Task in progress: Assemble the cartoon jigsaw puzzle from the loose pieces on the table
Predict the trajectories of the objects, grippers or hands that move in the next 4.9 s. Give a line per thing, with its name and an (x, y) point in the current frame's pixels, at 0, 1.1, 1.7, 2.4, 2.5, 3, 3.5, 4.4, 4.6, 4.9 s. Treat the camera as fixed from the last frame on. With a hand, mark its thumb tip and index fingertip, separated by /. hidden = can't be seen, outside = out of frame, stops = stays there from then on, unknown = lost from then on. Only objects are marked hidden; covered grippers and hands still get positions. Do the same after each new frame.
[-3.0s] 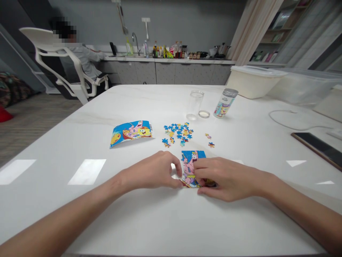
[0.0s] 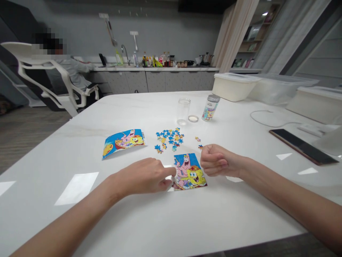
left hand: (165, 180)/(169, 180) (171, 170)/(193, 153) (171, 170)/(195, 155) (152, 144)/(159, 130) (150, 142)/(153, 131) (160, 156)/(159, 159) (170, 167)/(167, 172) (153, 157)/(155, 161) stops
right hand: (215, 167)/(221, 158) (177, 158)/(179, 165) (174, 160)/(177, 165) (189, 153)/(192, 156) (199, 146)/(199, 151) (207, 140)/(201, 143) (200, 146)/(199, 143) (200, 145)/(198, 141) (200, 145)/(199, 143) (201, 145)/(201, 145)

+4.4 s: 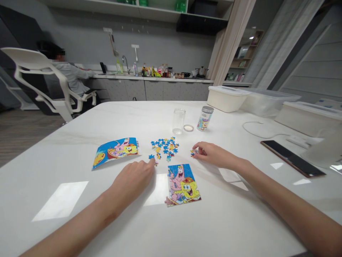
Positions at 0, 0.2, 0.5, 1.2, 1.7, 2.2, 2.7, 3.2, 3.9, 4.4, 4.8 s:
blue and orange puzzle piece: (192, 154) (193, 154) (193, 155) (191, 158) (191, 157) (190, 155) (189, 150) (185, 153) (180, 155) stops
pink and yellow puzzle piece: hidden hidden hidden hidden hidden hidden hidden hidden hidden (191, 151) (192, 160)
left hand: (146, 168)/(148, 172) (146, 168)/(149, 172) (146, 167)/(147, 172) (153, 164)/(155, 162) (153, 165)/(156, 161) (153, 166)/(155, 165) (155, 162)/(155, 162) (157, 164)/(156, 160) stops
right hand: (195, 155)/(193, 151) (195, 155)/(193, 153) (195, 156)/(196, 156) (193, 161)/(189, 158) (192, 160)/(193, 156) (189, 155)/(188, 153) (191, 150)/(187, 147) (191, 153)/(188, 147) (191, 149)/(190, 145) (190, 150)/(190, 146) (190, 153)/(187, 147)

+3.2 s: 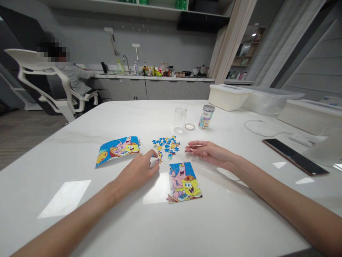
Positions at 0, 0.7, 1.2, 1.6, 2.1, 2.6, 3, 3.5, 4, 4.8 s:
pink and yellow puzzle piece: hidden hidden (192, 150) (193, 158) (189, 158) (185, 157) (186, 155) (186, 155) (186, 149) (190, 151)
left hand: (158, 162)/(158, 158) (158, 163)/(158, 159) (158, 163)/(158, 160) (159, 163)/(158, 160) (158, 164)/(158, 160) (159, 165)/(159, 161) (158, 165)/(159, 161) (157, 165)/(158, 162) (155, 168)/(156, 163) (158, 164)/(157, 166)
right hand: (192, 152)/(189, 145) (192, 147)/(191, 144) (192, 148)/(191, 144) (191, 151)/(188, 145) (193, 151)/(192, 148) (191, 157)/(185, 155) (190, 155)/(189, 156) (188, 155)/(191, 155) (187, 149)/(188, 150) (189, 151)/(190, 150)

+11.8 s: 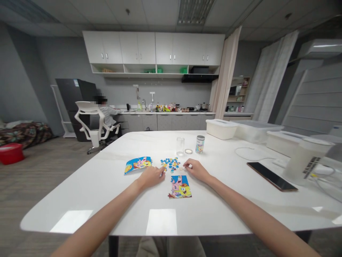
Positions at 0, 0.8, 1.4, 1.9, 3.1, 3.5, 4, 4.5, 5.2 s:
left hand: (163, 173)/(162, 173) (165, 175)/(164, 173) (166, 174)/(165, 173) (166, 174)/(164, 173) (168, 166)/(167, 168) stops

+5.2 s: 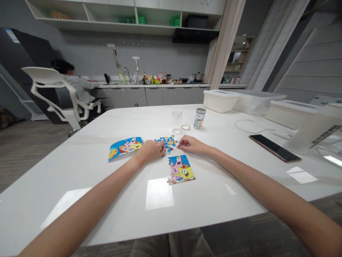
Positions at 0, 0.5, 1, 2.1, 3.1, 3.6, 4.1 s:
right hand: (180, 148)/(179, 147) (180, 146)/(180, 145) (180, 142)/(179, 141) stops

